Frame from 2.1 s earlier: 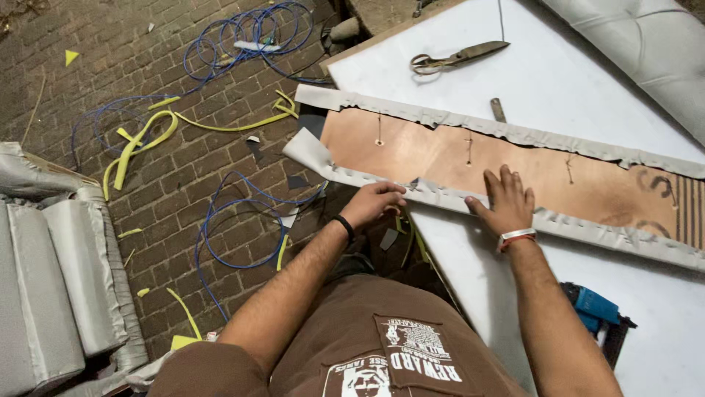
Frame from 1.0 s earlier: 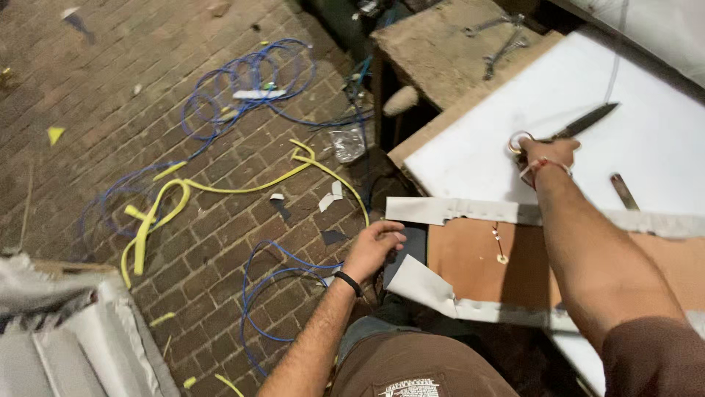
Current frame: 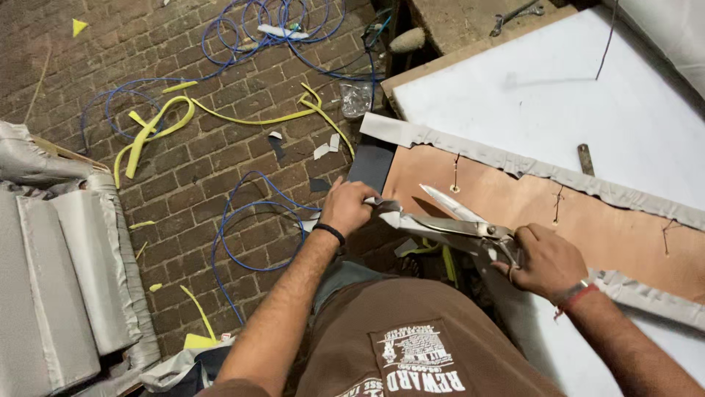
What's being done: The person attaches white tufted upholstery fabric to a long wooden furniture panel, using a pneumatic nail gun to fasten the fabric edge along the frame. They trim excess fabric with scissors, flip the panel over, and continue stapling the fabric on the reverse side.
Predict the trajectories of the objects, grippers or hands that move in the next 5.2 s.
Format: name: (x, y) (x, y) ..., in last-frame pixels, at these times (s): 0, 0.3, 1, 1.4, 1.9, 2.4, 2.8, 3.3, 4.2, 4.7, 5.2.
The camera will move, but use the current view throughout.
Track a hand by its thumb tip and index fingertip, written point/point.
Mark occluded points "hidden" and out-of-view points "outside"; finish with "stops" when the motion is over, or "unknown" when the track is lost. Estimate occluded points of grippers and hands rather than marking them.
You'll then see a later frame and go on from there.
long wooden panel with white upholstery: (556, 215) (550, 218) (567, 226) (560, 226) (557, 227) (555, 234) (550, 242) (552, 247) (562, 247) (545, 246) (543, 241)
large metal scissors: (480, 229) (437, 228) (426, 248) (405, 248) (403, 234) (403, 206) (403, 205) (404, 216) (455, 185) (424, 164) (408, 194)
left hand: (365, 206)/(377, 199) (388, 201)/(399, 197) (422, 227)/(429, 223) (412, 240)/(420, 234) (286, 129)/(268, 96) (407, 159)/(401, 171) (395, 166)/(397, 170) (394, 170)/(398, 171) (399, 150)/(396, 162) (395, 162)/(391, 174) (342, 153)/(348, 156)
right hand: (494, 268)/(521, 244) (466, 263)/(479, 234) (414, 278)/(443, 276) (384, 265)/(402, 262) (400, 282)/(398, 302) (411, 241)/(396, 259) (406, 239)/(398, 263) (403, 250)/(401, 278) (455, 224)/(490, 219) (427, 203)/(456, 188) (405, 233)/(410, 239)

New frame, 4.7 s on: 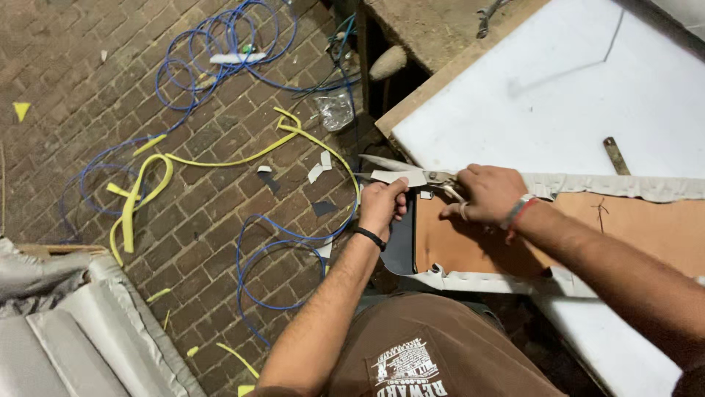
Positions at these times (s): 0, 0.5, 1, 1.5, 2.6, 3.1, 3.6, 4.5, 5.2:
long wooden panel with white upholstery: (578, 234) (574, 227) (583, 215) (584, 218) (592, 230) (580, 229) (591, 229) (606, 232) (604, 233)
large metal scissors: (435, 179) (425, 211) (416, 298) (400, 244) (511, 126) (531, 124) stops
left hand: (402, 179)/(401, 192) (344, 181)/(350, 181) (396, 220)/(392, 229) (397, 221)/(393, 220) (346, 209)/(336, 197) (406, 233)/(404, 229) (426, 203)/(451, 209) (422, 230)/(412, 194) (425, 237)/(415, 206)
right hand: (445, 214)/(470, 188) (431, 248)/(435, 248) (426, 343)/(428, 335) (394, 269)/(397, 287) (477, 128)/(473, 143) (411, 215)/(432, 226) (431, 215)/(429, 223) (551, 257)/(542, 270) (657, 334)/outside

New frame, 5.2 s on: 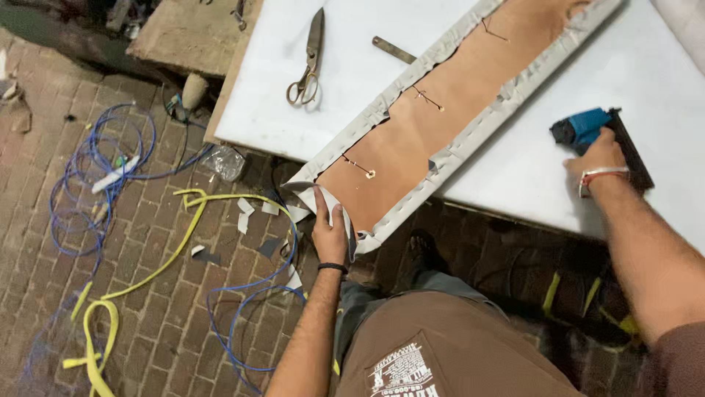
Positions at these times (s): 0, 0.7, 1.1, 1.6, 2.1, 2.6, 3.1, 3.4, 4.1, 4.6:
long wooden panel with white upholstery: (446, 110) (484, 80) (476, 81) (491, 71) (488, 85) (490, 83) (489, 80) (492, 84) (506, 81) (504, 83)
blue pneumatic staple gun: (597, 138) (348, 182) (350, 171) (445, 99) (444, 116) stops
left hand: (338, 207)/(314, 187) (377, 193)/(343, 169) (382, 192)/(345, 166) (330, 204)/(325, 197) (333, 190)/(329, 181) (341, 197)/(342, 190) (342, 196)/(342, 188) (337, 197)/(343, 185) (351, 192)/(350, 190) (328, 185)/(356, 166)
right hand: (558, 160)/(610, 120) (382, 190)/(389, 174) (382, 182)/(395, 163) (426, 121)/(421, 92) (331, 186)/(328, 163) (346, 205)/(337, 192) (349, 210)/(336, 200) (352, 195)/(354, 187) (352, 197)/(359, 188) (354, 190)/(361, 189)

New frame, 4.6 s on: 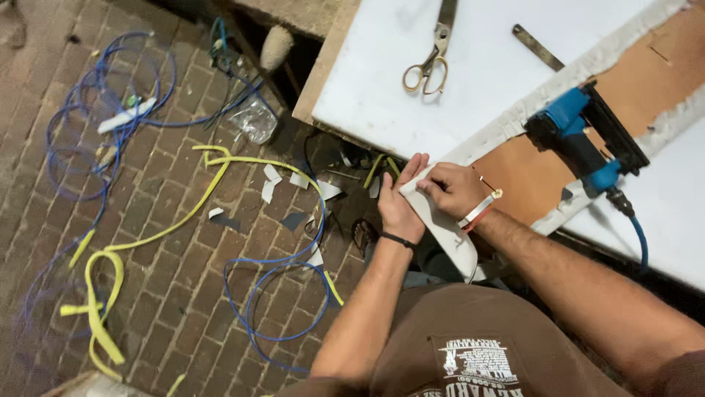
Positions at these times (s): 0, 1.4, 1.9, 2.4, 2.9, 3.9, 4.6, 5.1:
long wooden panel with white upholstery: (617, 99) (608, 80) (610, 86) (579, 104) (606, 95) (570, 96) (537, 136) (529, 140)
blue pneumatic staple gun: (584, 137) (439, 157) (448, 178) (522, 138) (590, 157) (590, 157) (541, 206) (482, 295)
left hand: (386, 174)/(419, 158) (411, 158)/(405, 152) (414, 150)/(407, 153) (405, 156)/(399, 160) (434, 254)/(453, 217) (415, 223)/(413, 218) (444, 243)/(435, 222) (447, 241)/(437, 228)
right hand: (421, 186)/(428, 186) (465, 167)/(465, 156) (478, 184)/(482, 173) (522, 165)/(531, 131) (485, 194)/(484, 180) (428, 225)/(416, 208) (508, 223)/(536, 182) (440, 301)/(449, 303)

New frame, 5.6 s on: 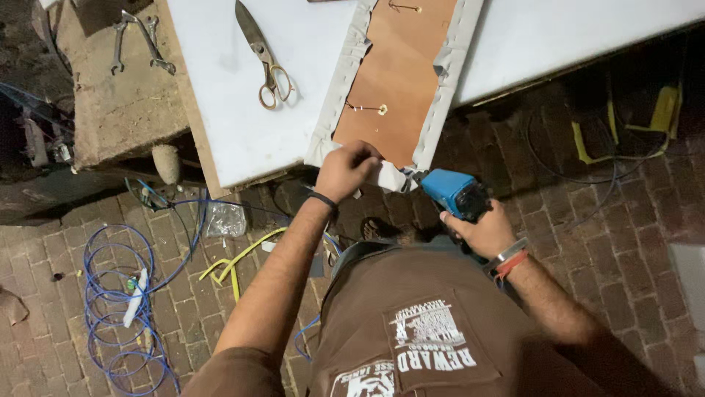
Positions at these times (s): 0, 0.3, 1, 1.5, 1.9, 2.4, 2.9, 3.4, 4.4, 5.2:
long wooden panel with white upholstery: (405, 50) (403, 42) (401, 2) stops
blue pneumatic staple gun: (456, 194) (494, 182) outside outside outside outside outside outside outside outside
left hand: (374, 160)/(373, 155) (365, 157)/(363, 154) (517, 117)/(501, 84) (520, 95)/(509, 81) (553, 48)/(541, 35) (586, 31)/(563, 27) (550, 22)/(539, 19) (524, 43)/(515, 42) (539, 48)/(530, 36) (600, 25)/(568, 25)
right hand: (446, 218)/(456, 221) (472, 199)/(472, 194) (582, 96)/(549, 82) (587, 12)/(563, 20) (626, 12)/(612, 12) outside outside outside outside outside

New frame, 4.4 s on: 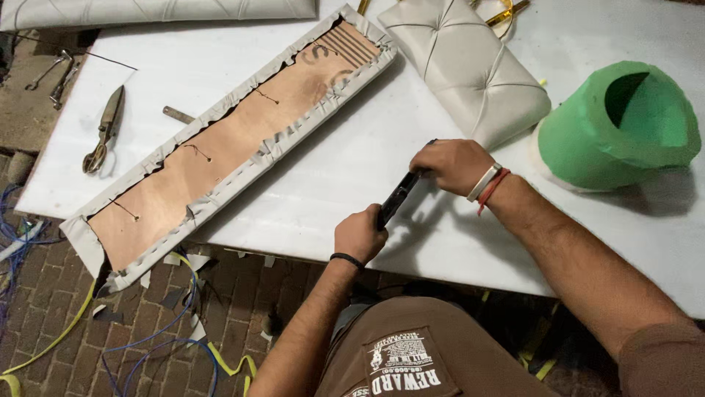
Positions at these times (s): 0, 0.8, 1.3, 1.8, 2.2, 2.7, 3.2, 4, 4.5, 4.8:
long wooden panel with white upholstery: (231, 149) (231, 149) (231, 149) (231, 149) (231, 149) (231, 149) (250, 145) (268, 151) stops
blue pneumatic staple gun: (401, 196) (435, 171) (413, 194) (421, 265) (395, 284) (328, 235) (268, 226) (319, 239) (286, 212) (293, 223)
left hand: (379, 227)/(381, 214) (406, 238)/(397, 223) (362, 187)/(381, 221) (381, 229)/(380, 274) (351, 254)/(355, 294) (288, 223)/(291, 243) (202, 284)/(206, 241) (253, 272)/(255, 251) (266, 253)/(261, 250) (264, 262)/(264, 242)
right hand: (426, 173)/(416, 171) (454, 151)/(435, 156) (418, 186)/(409, 186) (419, 281)/(406, 249) (391, 295)/(380, 295) (307, 258)/(303, 246) (252, 241)/(263, 244) (302, 257)/(314, 260) (284, 238)/(298, 229) (291, 247)/(306, 241)

